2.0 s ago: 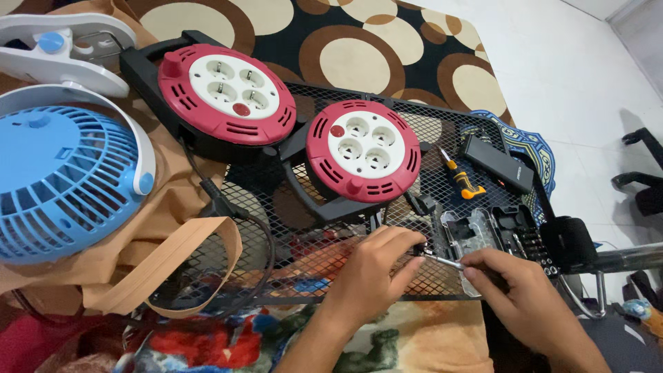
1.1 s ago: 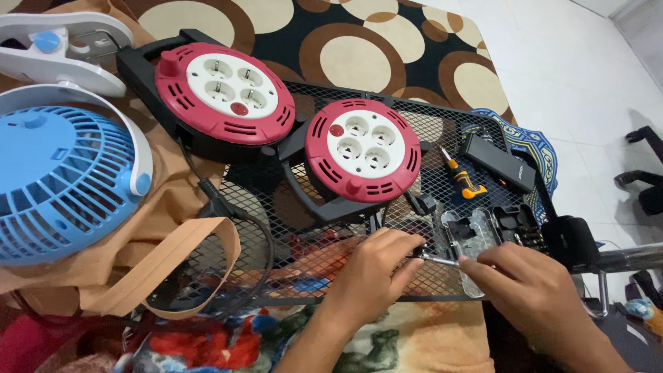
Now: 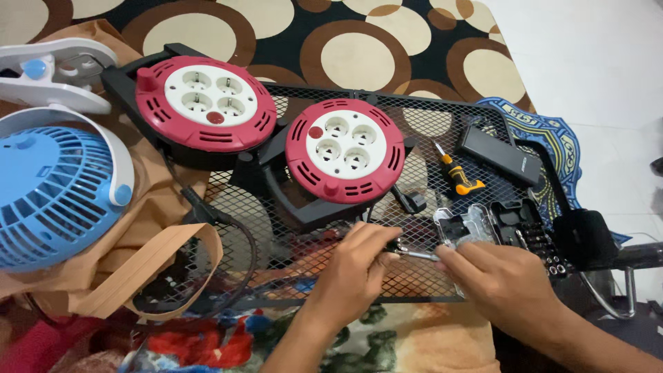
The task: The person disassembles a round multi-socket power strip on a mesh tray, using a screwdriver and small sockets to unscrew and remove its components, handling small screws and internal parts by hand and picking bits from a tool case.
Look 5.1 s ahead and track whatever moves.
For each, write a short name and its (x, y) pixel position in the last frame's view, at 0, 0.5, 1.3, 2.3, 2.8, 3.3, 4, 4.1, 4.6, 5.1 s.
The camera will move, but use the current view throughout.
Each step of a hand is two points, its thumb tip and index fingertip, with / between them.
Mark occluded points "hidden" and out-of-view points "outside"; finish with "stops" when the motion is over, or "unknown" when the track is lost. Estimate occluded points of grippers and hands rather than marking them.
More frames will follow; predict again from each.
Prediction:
slim silver precision screwdriver: (435, 257) (428, 261) (450, 264) (441, 267) (435, 267) (435, 271) (428, 277) (423, 280) (413, 282) (430, 270)
small black plug insert with metal pins: (394, 247) (394, 251) (407, 248) (407, 250) (410, 252) (408, 250) (408, 250) (408, 250) (402, 255) (408, 252)
left hand: (390, 256)/(396, 230) (382, 259)/(397, 236) (397, 258)/(406, 232) (406, 262)/(405, 237) (409, 263)/(408, 238) (418, 262)/(410, 235) (416, 263)/(413, 236) (416, 262)/(413, 236) (406, 267)/(412, 241) (412, 267)/(412, 237)
right hand: (446, 273)/(440, 250) (430, 271)/(437, 260) (428, 269)/(437, 250) (423, 262)/(431, 254) (419, 264)/(425, 252) (417, 263)/(425, 253) (414, 259)/(426, 251) (414, 259)/(424, 251) (415, 271)/(419, 253) (415, 255)/(421, 248)

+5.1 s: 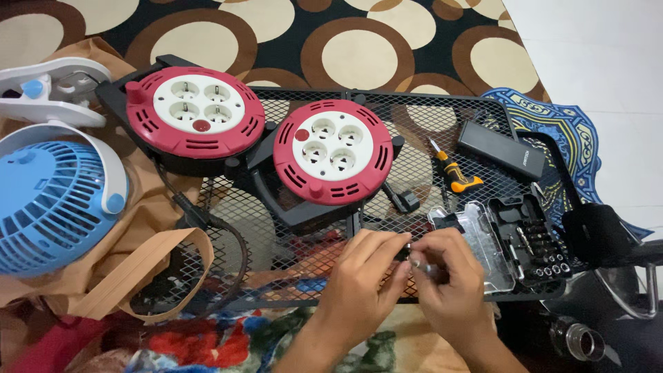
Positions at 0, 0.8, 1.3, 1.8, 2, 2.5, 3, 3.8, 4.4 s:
slim silver precision screwdriver: (428, 269) (447, 244) (467, 255) (520, 260) (486, 265) (472, 261) (454, 261) (481, 260) (477, 240)
small black plug insert with metal pins: (404, 252) (393, 235) (400, 238) (409, 237) (409, 237) (401, 243) (403, 244) (423, 247) (423, 247)
left hand: (406, 267)/(405, 237) (393, 243)/(390, 215) (398, 245)/(399, 216) (407, 247)/(406, 218) (406, 250)/(407, 221) (399, 252)/(399, 226) (401, 255)/(402, 228) (419, 261)/(420, 234) (418, 259)/(420, 233)
right hand: (413, 254)/(418, 247) (446, 252)/(439, 243) (472, 265)/(469, 244) (520, 271)/(513, 254) (494, 275)/(488, 262) (473, 266)/(471, 256) (457, 272)/(455, 256) (480, 272)/(481, 253) (456, 260)/(467, 244)

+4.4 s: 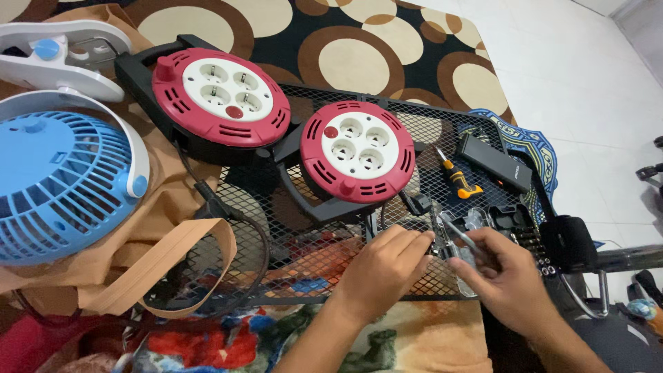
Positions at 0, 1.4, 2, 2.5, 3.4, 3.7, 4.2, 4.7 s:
slim silver precision screwdriver: (471, 245) (464, 241) (452, 263) (453, 264) (448, 259) (445, 258) (454, 261) (434, 252)
small black plug insert with metal pins: (432, 249) (417, 249) (407, 247) (411, 248) (413, 246) (412, 246) (408, 243) (404, 244)
left hand: (427, 259)/(430, 235) (412, 256)/(415, 229) (400, 257)/(406, 226) (404, 256)/(411, 227) (395, 256)/(414, 232) (401, 255)/(412, 234) (395, 252)/(408, 231) (403, 254)/(406, 230)
right hand: (453, 263)/(462, 248) (444, 253)/(448, 238) (444, 276)/(442, 256) (448, 274)/(447, 256) (453, 274)/(446, 248) (447, 266)/(442, 252) (445, 269)/(449, 265) (414, 257)/(415, 241)

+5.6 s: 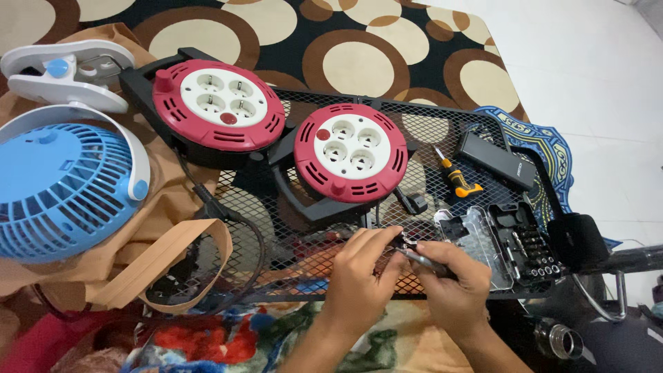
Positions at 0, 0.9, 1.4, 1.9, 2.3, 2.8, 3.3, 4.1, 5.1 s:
slim silver precision screwdriver: (428, 263) (486, 239) (478, 251) (486, 246) stops
orange and black T-handle screwdriver: (456, 177) (456, 177) (456, 177) (456, 177) (456, 177) (456, 177) (456, 177) (455, 174) (463, 268)
right hand: (413, 258)/(420, 248) (483, 253)/(486, 237) (463, 260)/(476, 239) (410, 258)/(419, 241) (413, 253)/(417, 242) (410, 251)/(416, 243) (470, 202)/(475, 178) (451, 178)/(461, 166) (453, 283)/(452, 255)

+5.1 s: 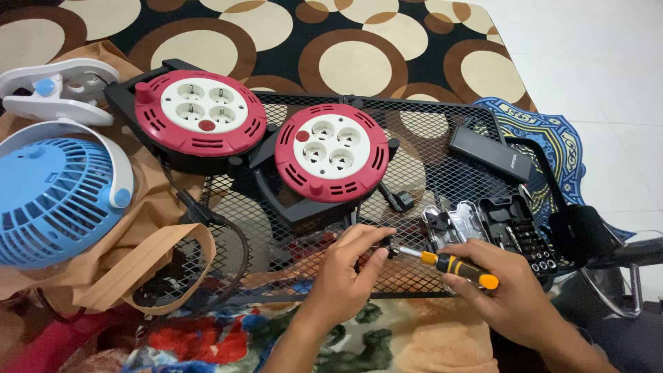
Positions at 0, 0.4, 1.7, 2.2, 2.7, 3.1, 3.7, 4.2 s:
orange and black T-handle screwdriver: (452, 265) (451, 266) (447, 266) (467, 249) (403, 237) (393, 233) stops
left hand: (384, 250)/(390, 229) (386, 253)/(392, 230) (368, 255)/(389, 233) (384, 259)/(381, 238) (382, 270)/(381, 247) (375, 257)/(372, 241) (373, 257)/(370, 238) (378, 256)/(374, 240)
right hand: (446, 281)/(445, 253) (448, 283)/(447, 256) (445, 268)/(434, 263) (458, 279)/(456, 251) (397, 262)/(392, 255) (390, 260)/(392, 257) stops

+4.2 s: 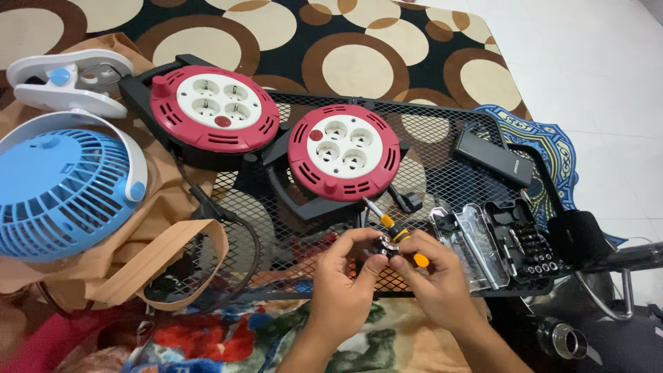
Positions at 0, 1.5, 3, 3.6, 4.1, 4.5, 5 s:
orange and black T-handle screwdriver: (400, 234) (459, 164) (453, 170) stops
small black plug insert with metal pins: (385, 246) (371, 239) (399, 241) (402, 237) (402, 241) stops
left hand: (386, 255)/(382, 240) (365, 244)/(369, 227) (397, 256)/(394, 227) (400, 248)/(397, 216) (408, 253)/(402, 221) (404, 258)/(400, 231) (404, 255)/(396, 229)
right hand: (393, 261)/(397, 258) (441, 184)/(451, 165) (412, 249)/(411, 239) (414, 250)/(419, 232) (412, 251)/(415, 240) (412, 247)/(417, 243) (418, 249)/(416, 249)

